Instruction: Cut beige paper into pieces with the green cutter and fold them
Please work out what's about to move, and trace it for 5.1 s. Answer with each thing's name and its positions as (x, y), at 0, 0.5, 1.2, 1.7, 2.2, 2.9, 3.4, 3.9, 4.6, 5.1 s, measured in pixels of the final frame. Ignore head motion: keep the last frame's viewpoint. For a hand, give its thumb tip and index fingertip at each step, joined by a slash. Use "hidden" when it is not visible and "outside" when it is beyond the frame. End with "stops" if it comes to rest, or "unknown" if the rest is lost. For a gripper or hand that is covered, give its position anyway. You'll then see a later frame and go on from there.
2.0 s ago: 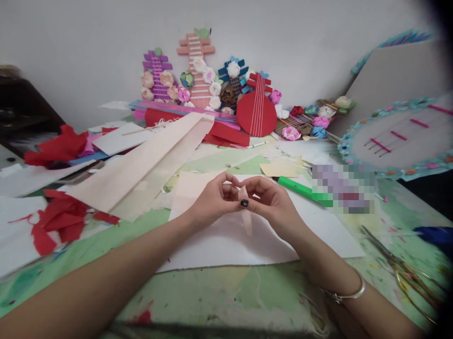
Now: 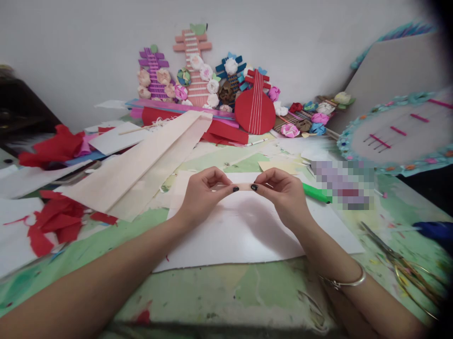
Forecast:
left hand: (240, 187)/(230, 188) (245, 193)/(234, 194) (240, 190)/(229, 190) (238, 188)/(229, 184) (237, 189)/(235, 185) (235, 187)/(234, 185) (235, 184)/(231, 181) (235, 190)/(237, 183) (237, 202)/(235, 204) (242, 193)/(236, 198)
right hand: (252, 185)/(257, 184) (243, 193)/(244, 191) (250, 188)/(251, 186) (250, 188)/(250, 182) (250, 188)/(249, 186) (253, 187)/(255, 183) (259, 183)/(257, 178) (256, 182)/(259, 173) (257, 186)/(262, 177) (257, 177)/(251, 170)

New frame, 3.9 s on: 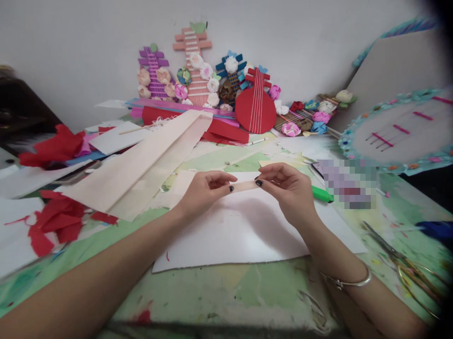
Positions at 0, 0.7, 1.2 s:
left hand: (236, 189)/(237, 182) (238, 202)/(235, 203) (243, 192)/(237, 198)

